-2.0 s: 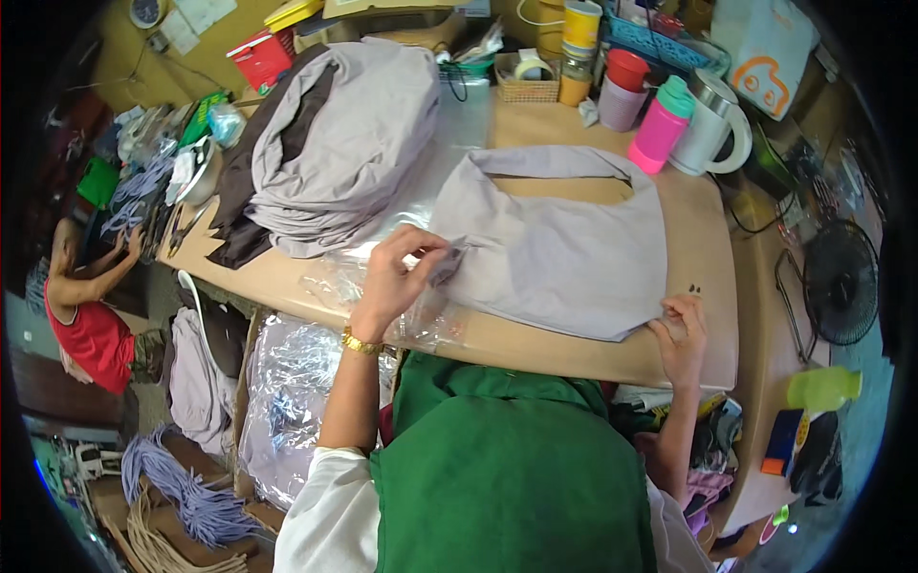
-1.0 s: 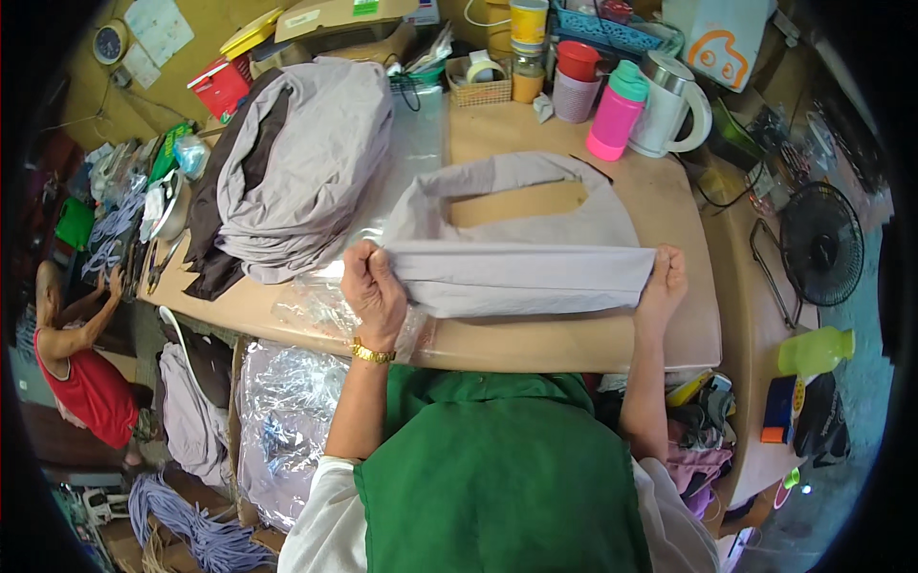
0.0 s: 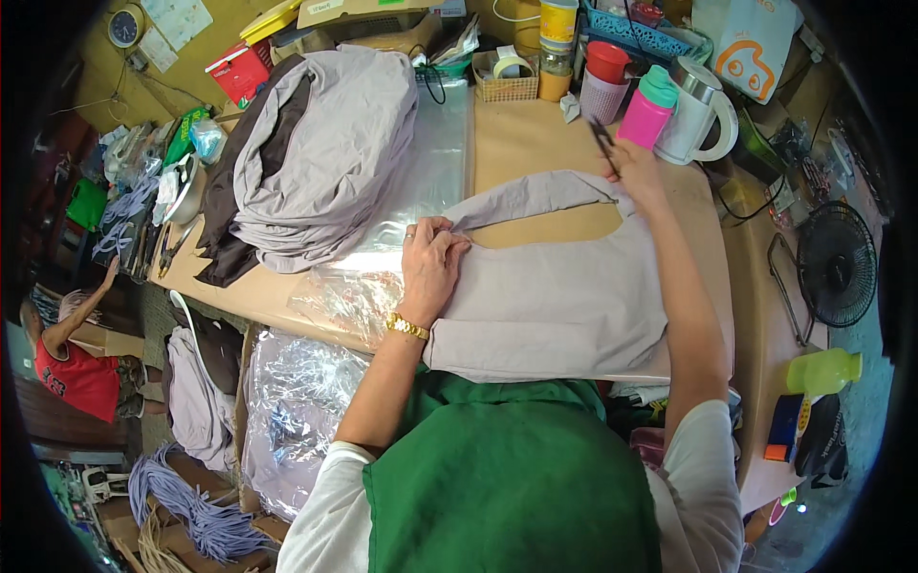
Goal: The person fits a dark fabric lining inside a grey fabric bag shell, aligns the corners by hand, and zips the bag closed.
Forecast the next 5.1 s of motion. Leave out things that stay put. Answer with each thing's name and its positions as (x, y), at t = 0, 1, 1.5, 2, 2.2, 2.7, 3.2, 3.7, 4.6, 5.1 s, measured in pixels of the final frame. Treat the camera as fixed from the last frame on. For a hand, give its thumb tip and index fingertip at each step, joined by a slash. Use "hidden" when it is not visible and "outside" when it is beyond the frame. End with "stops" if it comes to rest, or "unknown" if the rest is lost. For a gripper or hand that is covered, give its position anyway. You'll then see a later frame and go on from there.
grey fabric shoulder bag: (545, 298) (550, 311) (551, 310) (543, 288) (536, 287) (517, 285) (493, 270) (507, 274) (604, 266) (614, 263)
left hand: (466, 245)/(463, 236) (431, 334)/(425, 323) (417, 309)/(407, 314) (366, 254)/(359, 280) (365, 262)/(356, 289) (523, 300)/(518, 266) (610, 261)/(599, 258) (601, 300)/(606, 278) (497, 293)/(496, 305) (499, 281)/(482, 280)
right hand: (604, 156)/(599, 156) (614, 217)/(618, 215) (646, 342)/(650, 339) (639, 265)/(642, 270) (640, 281)/(642, 282) (597, 318)/(600, 315) (603, 322)/(597, 338) (628, 288)/(637, 287) (509, 231)/(521, 224) (519, 216)/(532, 219)

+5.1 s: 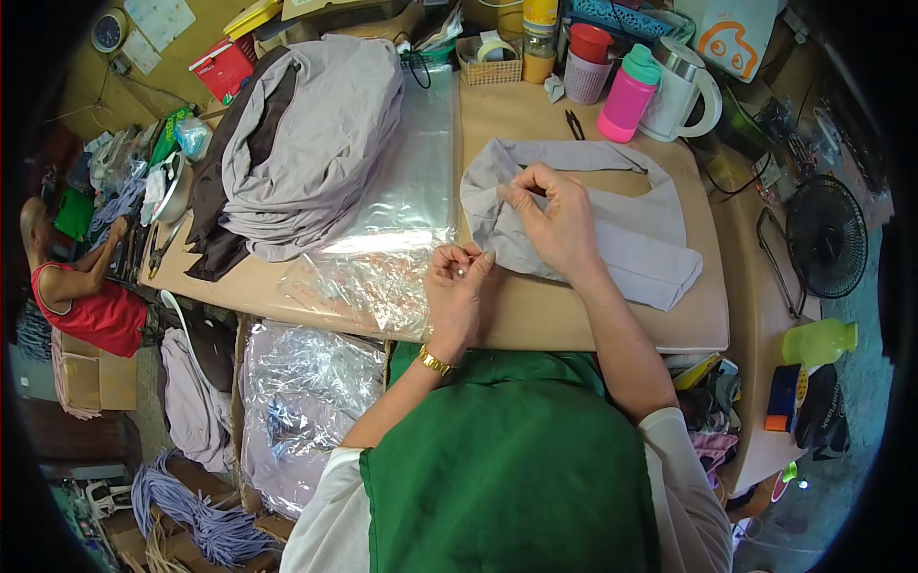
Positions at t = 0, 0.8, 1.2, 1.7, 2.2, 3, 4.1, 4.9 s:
grey fabric shoulder bag: (602, 232) (610, 245) (610, 246) (608, 238) (601, 240) (541, 258) stops
left hand: (489, 257)/(472, 257) (502, 270)/(493, 242) (489, 258)/(484, 259) (494, 263)/(492, 265) (479, 287)/(478, 290) (400, 226)/(399, 236) (447, 281)/(424, 277) (433, 142)/(429, 141)
right hand: (505, 190)/(519, 193) (532, 166)/(542, 183) (521, 171)/(537, 186) (513, 181)/(534, 195) (509, 196)/(537, 210) (651, 239)/(652, 261) (643, 258)/(644, 261) (665, 212)/(670, 213)

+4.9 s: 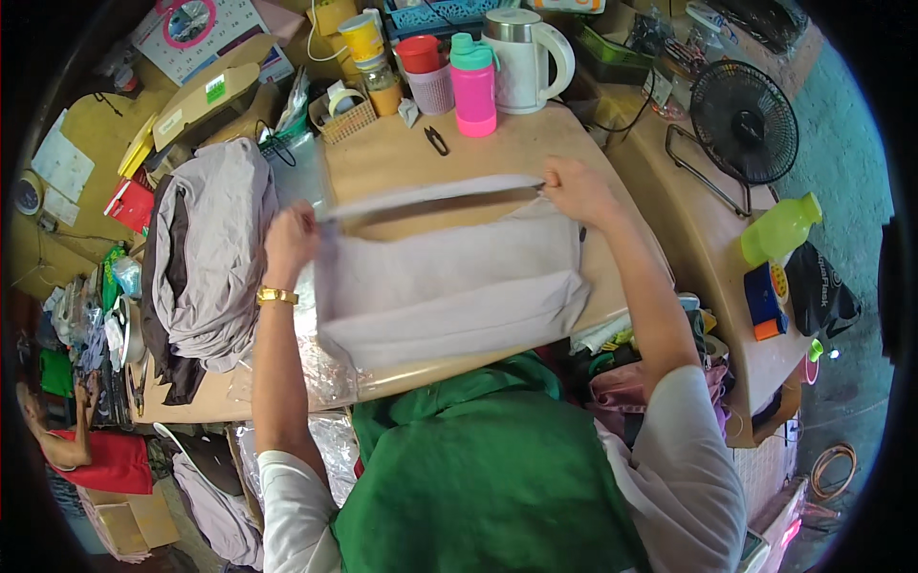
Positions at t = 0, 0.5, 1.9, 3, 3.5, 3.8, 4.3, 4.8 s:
grey fabric shoulder bag: (448, 284) (384, 291) (363, 278) (355, 275) (366, 269) (354, 267) stops
left hand: (313, 215)/(310, 215) (382, 204)/(368, 230) (461, 274)/(450, 252) (428, 215)/(421, 239) (440, 316)/(417, 310) (426, 284)/(413, 290) (437, 266)/(424, 281) (438, 210)/(430, 213)
right hand: (554, 186)/(560, 184) (469, 321)/(479, 321) (453, 211)/(451, 225) (454, 205)/(447, 215) (464, 198)/(453, 205) (465, 210)/(436, 227) (469, 247)/(454, 257) (468, 227)/(454, 242)

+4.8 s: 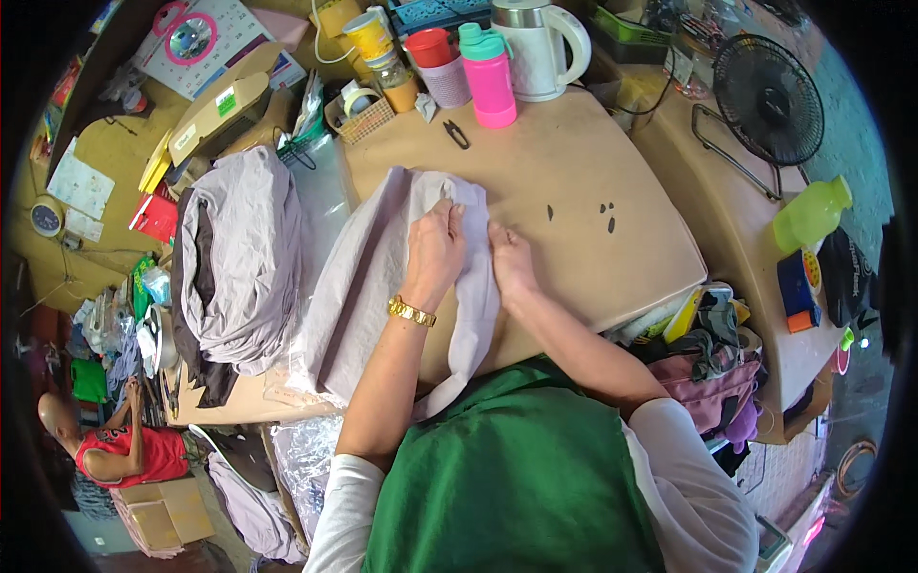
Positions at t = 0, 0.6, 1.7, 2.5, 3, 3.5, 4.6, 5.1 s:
grey fabric shoulder bag: (380, 272) (380, 281) (396, 247) (398, 239) (462, 242) (492, 261) (499, 278) (498, 264)
left hand: (457, 208)/(450, 210) (470, 303)/(448, 310) (461, 286)/(442, 295) (462, 293)/(443, 295) (393, 251)/(418, 227) (416, 314)/(414, 286) (374, 297)/(364, 293) (400, 339)/(392, 346)
right hand: (491, 222)/(477, 238) (490, 242)/(483, 247) (497, 227)/(483, 234) (490, 259)/(475, 271) (552, 198)/(565, 177) (598, 263)/(600, 247) (613, 225)/(620, 231) (616, 254)/(615, 263)

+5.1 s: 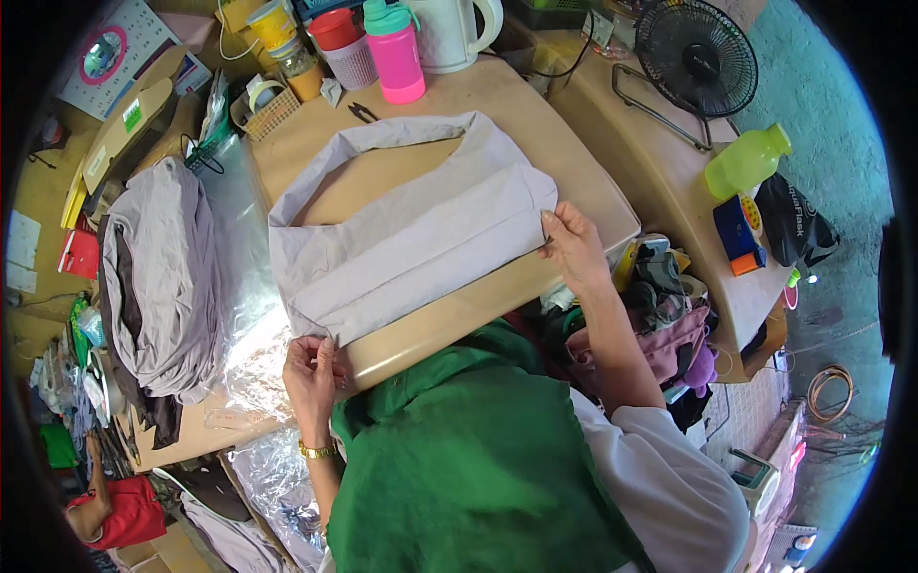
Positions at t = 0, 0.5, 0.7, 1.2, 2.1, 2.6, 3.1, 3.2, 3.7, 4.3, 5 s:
grey fabric shoulder bag: (416, 244) (419, 240) (412, 241) (406, 250) (406, 233) (411, 273) (418, 283) (421, 280) (411, 279) (427, 283) (410, 272)
left hand: (329, 339)/(322, 348) (326, 335)/(304, 337) (320, 327)/(298, 327) (324, 324)/(285, 298) (360, 285)/(316, 246) (379, 313)/(326, 281) (370, 336)/(318, 298) (363, 333)/(320, 293) (489, 276)/(479, 221) (469, 198)/(465, 161) (383, 387)/(366, 346)
right hand: (539, 216)/(540, 225) (534, 235)/(528, 212) (534, 230)/(529, 215) (533, 218)/(529, 171) (472, 206)/(474, 169) (478, 263)/(477, 209) (553, 219)/(554, 176) (588, 211)/(590, 172) (578, 239)/(571, 221) (461, 293)/(468, 227) (436, 274)/(421, 240)

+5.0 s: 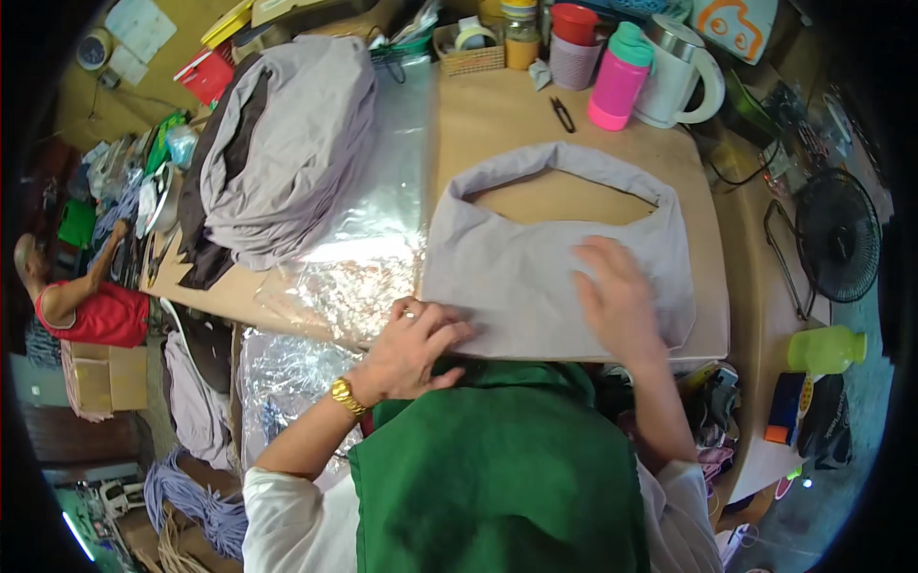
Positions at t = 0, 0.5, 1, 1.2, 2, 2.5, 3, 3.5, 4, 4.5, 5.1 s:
grey fabric shoulder bag: (545, 279) (563, 274) (558, 281) (559, 282) (544, 282) (542, 312) (519, 305) (537, 306) (532, 309) (528, 313) (526, 326)
left hand: (457, 363)/(470, 319) (422, 280)/(404, 255) (420, 334)/(422, 291) (429, 331)/(438, 319) (436, 196)/(429, 190) (476, 231)/(483, 214) (599, 326)/(621, 290) (625, 247)/(633, 246) (602, 241)/(621, 209) (460, 190)/(453, 182) (426, 231)/(438, 219)
right hand: (566, 296)/(571, 258) (451, 286)/(449, 227) (438, 300)/(438, 228) (438, 286)/(438, 226) (659, 241)/(669, 232) (649, 259)/(657, 257) (642, 219)/(647, 221) (643, 220)/(631, 230) (626, 210)/(625, 208) (641, 227)/(640, 224) (507, 260)/(506, 219)

